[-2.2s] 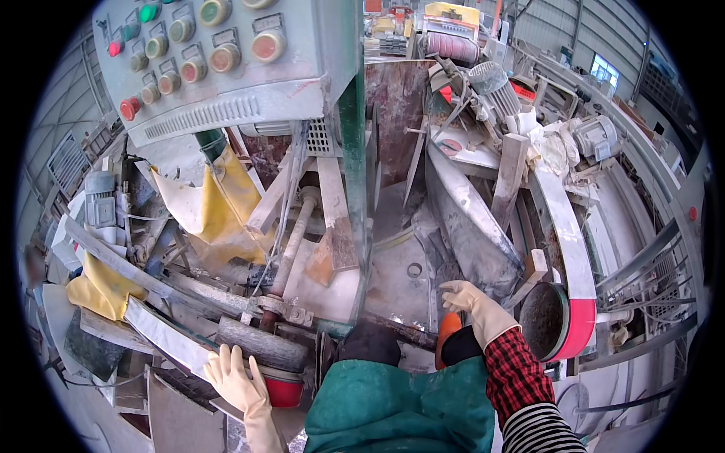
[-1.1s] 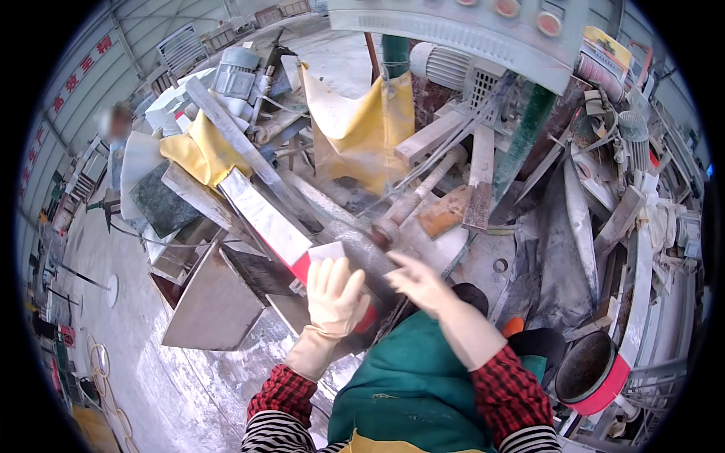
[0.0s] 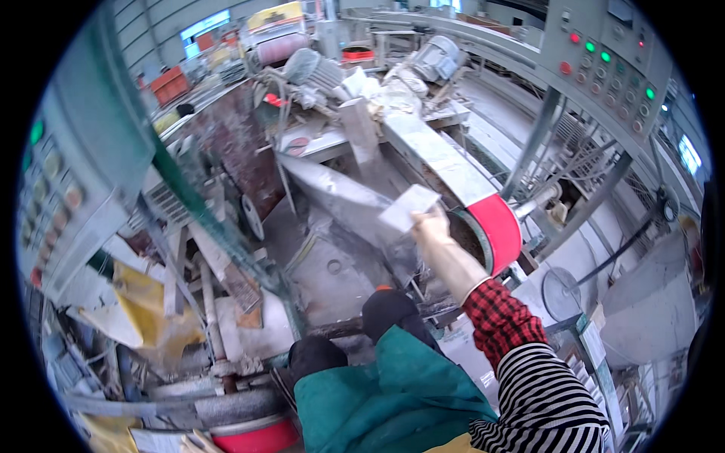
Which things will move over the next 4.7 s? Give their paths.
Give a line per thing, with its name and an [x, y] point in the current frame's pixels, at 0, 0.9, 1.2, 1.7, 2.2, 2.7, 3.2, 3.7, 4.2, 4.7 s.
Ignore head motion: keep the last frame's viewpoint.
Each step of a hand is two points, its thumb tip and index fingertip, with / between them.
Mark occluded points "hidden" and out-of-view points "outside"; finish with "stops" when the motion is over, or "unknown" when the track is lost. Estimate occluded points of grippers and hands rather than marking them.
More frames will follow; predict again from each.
small white marble tile: [409, 208] [487, 215] hidden hidden hidden hidden hidden hidden hidden hidden
small white marble tile: hidden hidden [204, 444] [196, 421] [293, 267] [500, 223] [493, 222] hidden hidden hidden
right hand: [410, 215]/[417, 202] [479, 228]/[484, 219] [442, 217]/[452, 202] [210, 395]/[212, 395] [298, 274]/[299, 259] [501, 224]/[509, 219] [492, 222]/[499, 218] [494, 232]/[496, 223] [387, 208]/[387, 197] [352, 269]/[346, 259]

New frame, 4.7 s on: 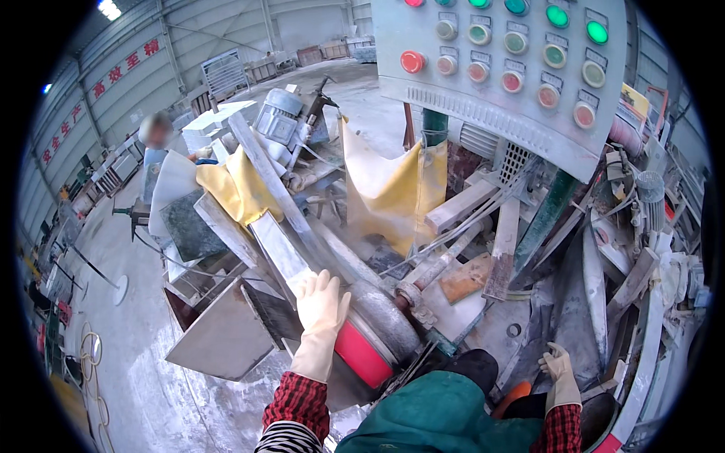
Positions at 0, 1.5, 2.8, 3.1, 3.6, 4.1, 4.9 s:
small white marble tile: [305, 285] [317, 296] [324, 305] [326, 308] [329, 312] [333, 316] [356, 319]
left hand: [347, 295]/[338, 282] [357, 305]/[350, 294] [370, 318]/[363, 305] [373, 320]/[366, 307] [378, 327]/[372, 312] [384, 333]/[379, 316] [390, 351]/[396, 335]
right hand: [546, 355]/[549, 344] [546, 361]/[547, 353] [544, 360]/[545, 353] [543, 360]/[545, 353] [541, 360]/[543, 352] [539, 358]/[540, 349] [542, 336]/[546, 322]

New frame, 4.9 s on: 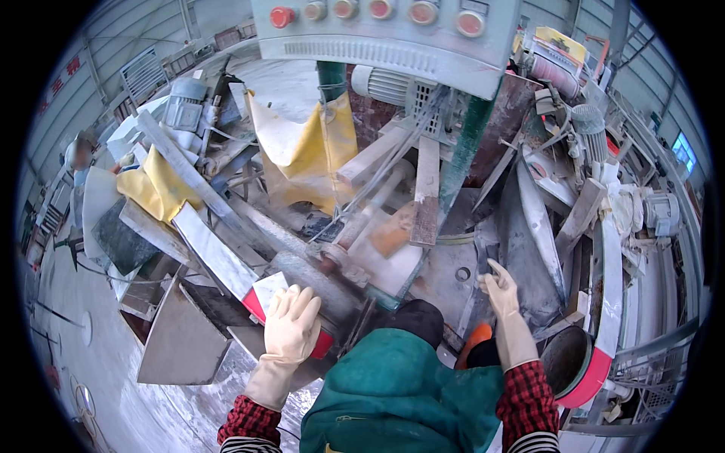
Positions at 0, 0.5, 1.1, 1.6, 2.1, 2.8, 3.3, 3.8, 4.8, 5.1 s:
small white marble tile: [273, 293] [274, 297] [507, 259] [596, 364] [593, 353] hidden hidden hidden hidden hidden
small white marble tile: hidden hidden hidden hidden hidden hidden [251, 290] [413, 231] [591, 362] [588, 368]
left hand: [316, 319]/[317, 302] [312, 333]/[297, 320] [263, 287]/[247, 268] [269, 282]/[251, 267] [274, 285]/[253, 273] [287, 282]/[258, 266] [269, 293]/[258, 268] [417, 269]/[433, 226] [253, 269]/[243, 256] [258, 271]/[248, 258]
right hand: [483, 278]/[485, 263] [289, 327]/[282, 310] [507, 268]/[516, 256] [596, 365]/[601, 365] [592, 355]/[593, 362] [508, 284]/[512, 268] [424, 274]/[421, 254] [406, 243]/[426, 218] [587, 367]/[595, 371] [586, 366]/[590, 370]

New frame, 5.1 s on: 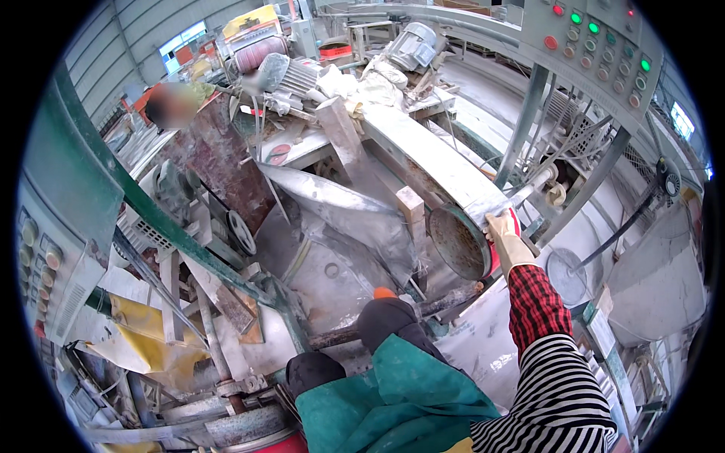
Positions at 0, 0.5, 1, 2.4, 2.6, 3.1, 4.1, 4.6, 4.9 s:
left hand: [212, 448]/[200, 447] [215, 447]/[203, 447] outside/[207, 451] [230, 451]/[219, 448] [232, 450]/[220, 447] [235, 449]/[222, 445] [248, 446]/[234, 444] [243, 447]/[220, 448] [248, 446]/[224, 446]
right hand: [487, 215]/[496, 209] [366, 232]/[363, 217] [348, 290]/[342, 280] [354, 288]/[349, 279] [352, 288]/[347, 280] [347, 290]/[342, 281] [349, 290]/[343, 281] [348, 290]/[341, 283] [345, 292]/[339, 285]

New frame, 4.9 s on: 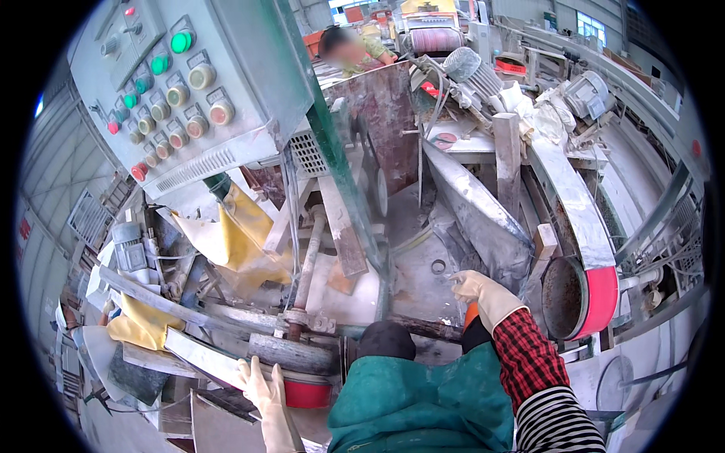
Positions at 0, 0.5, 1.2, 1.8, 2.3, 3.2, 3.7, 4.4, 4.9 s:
small white marble tile: [242, 376] [248, 375] [332, 274] [415, 245] [479, 244] [597, 268] [596, 267] hidden hidden
small white marble tile: hidden hidden hidden hidden hidden hidden hidden [263, 334] [448, 250]
left hand: [277, 373]/[254, 361] [278, 384]/[264, 366] [346, 315]/[338, 276] [428, 281]/[432, 243] [255, 336]/[243, 317] [244, 365]/[224, 355] [253, 363]/[228, 361] [286, 350]/[260, 319] [278, 328]/[262, 308]
right hand: [451, 290]/[447, 281] [452, 288]/[448, 278] [417, 274]/[413, 264] [418, 268]/[426, 242] [481, 250]/[503, 241] [594, 269]/[603, 267] [581, 268]/[585, 265] [300, 316]/[302, 302] [447, 258]/[462, 241]

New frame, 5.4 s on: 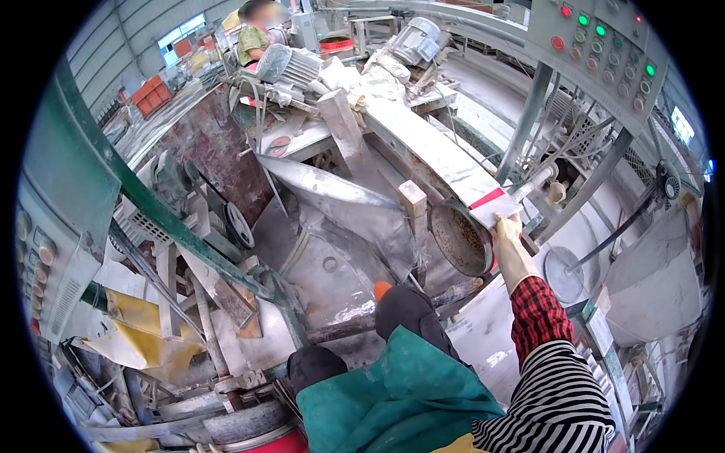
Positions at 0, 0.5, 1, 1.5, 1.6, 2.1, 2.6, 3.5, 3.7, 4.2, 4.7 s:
small white marble tile: hidden hidden hidden hidden hidden outside outside outside outside [221, 377] [266, 278]
left hand: [210, 445]/[196, 444] [213, 446]/[202, 446] [221, 450]/[207, 450] [223, 448]/[211, 449] [224, 445]/[211, 445] [230, 448]/[215, 447] [230, 446]/[216, 446] [235, 448]/[216, 448] [239, 451]/[218, 449] [251, 380]/[225, 359] [309, 295]/[286, 259]
right hand: [495, 213]/[504, 204] [493, 206]/[500, 201] [496, 216]/[499, 214] [381, 210]/[381, 196] [353, 222]/[353, 209] [342, 262]/[339, 252] [343, 267]/[339, 259] [342, 272]/[337, 263] [338, 274]/[332, 265] [306, 283]/[306, 278] [292, 284]/[285, 273]

